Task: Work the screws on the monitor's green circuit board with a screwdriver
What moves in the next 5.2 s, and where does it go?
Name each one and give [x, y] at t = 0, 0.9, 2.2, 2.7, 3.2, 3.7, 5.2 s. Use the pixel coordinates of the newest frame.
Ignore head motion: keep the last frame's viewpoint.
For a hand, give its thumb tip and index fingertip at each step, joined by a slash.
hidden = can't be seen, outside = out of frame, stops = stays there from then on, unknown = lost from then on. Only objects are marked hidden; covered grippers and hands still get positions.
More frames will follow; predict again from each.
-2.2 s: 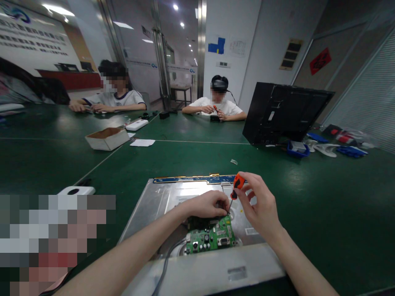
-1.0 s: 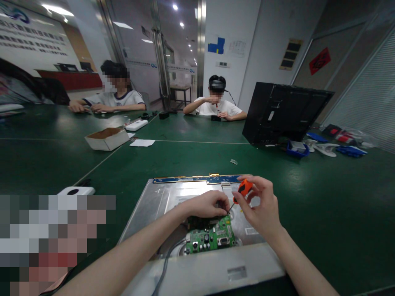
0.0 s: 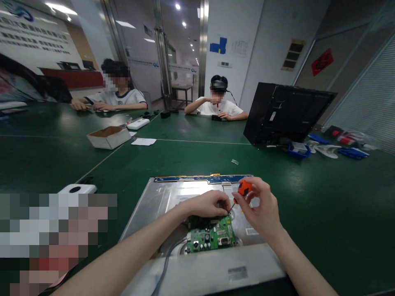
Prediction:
right hand: [237, 193]/[243, 182] [239, 194]/[246, 184] [240, 194]/[237, 177] [239, 192]/[236, 179] [238, 194]/[245, 183] [241, 192]/[238, 171] [241, 192]/[235, 176]

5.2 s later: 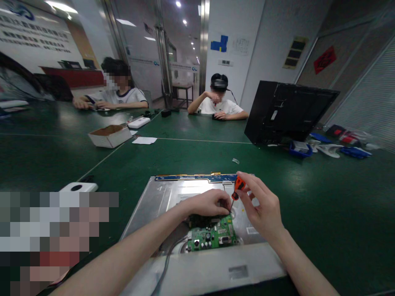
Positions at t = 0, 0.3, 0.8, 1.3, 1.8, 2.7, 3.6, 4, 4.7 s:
right hand: [242, 191]/[236, 175] [238, 193]/[245, 179] [244, 190]/[237, 174] [240, 193]/[245, 178] stops

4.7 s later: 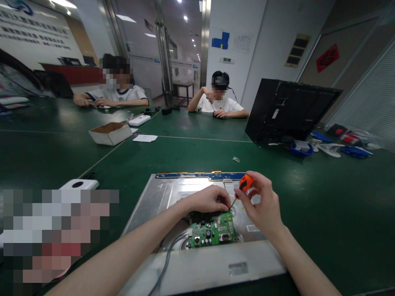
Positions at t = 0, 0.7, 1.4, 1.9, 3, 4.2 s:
left hand: [227, 211]/[229, 211] [227, 211]/[229, 212] [228, 211]/[230, 213] [228, 211]/[230, 213] [229, 203]/[229, 203] [188, 196]/[188, 199]

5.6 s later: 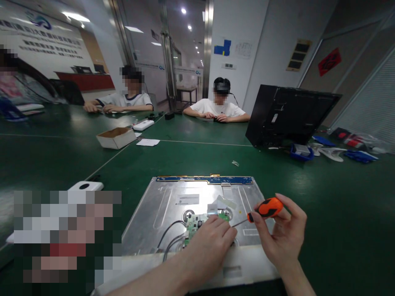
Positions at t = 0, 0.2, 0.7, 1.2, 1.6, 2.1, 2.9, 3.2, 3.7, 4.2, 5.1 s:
orange and black screwdriver: [260, 213] [263, 215] [263, 217] [261, 218] [261, 219] [264, 219] [263, 222] [261, 222] [252, 226] [251, 228] [249, 230]
right hand: [254, 215]/[275, 196] [258, 217]/[284, 201] [257, 218]/[284, 205] [255, 218]/[282, 205] [256, 219]/[283, 206] [258, 220]/[286, 208] [254, 224]/[281, 208] [253, 225]/[277, 208] [245, 230]/[257, 213] [244, 230]/[253, 216] [244, 228]/[248, 213]

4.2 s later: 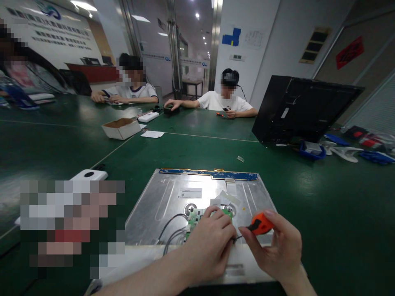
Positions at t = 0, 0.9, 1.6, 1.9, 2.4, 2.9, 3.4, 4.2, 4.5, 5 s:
right hand: [247, 229]/[259, 215] [248, 226]/[254, 212] [250, 228]/[259, 216] [255, 232]/[256, 209] [248, 228]/[260, 213] [250, 230]/[261, 217] [256, 240]/[256, 215] [250, 232]/[256, 216] [255, 238]/[256, 219] [252, 236]/[259, 218]

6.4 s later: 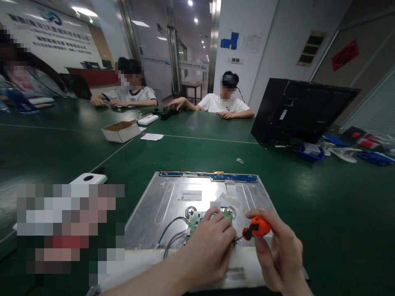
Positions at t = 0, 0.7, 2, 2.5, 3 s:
right hand: [256, 241]/[257, 215] [253, 237]/[257, 215] [250, 228]/[257, 218] stops

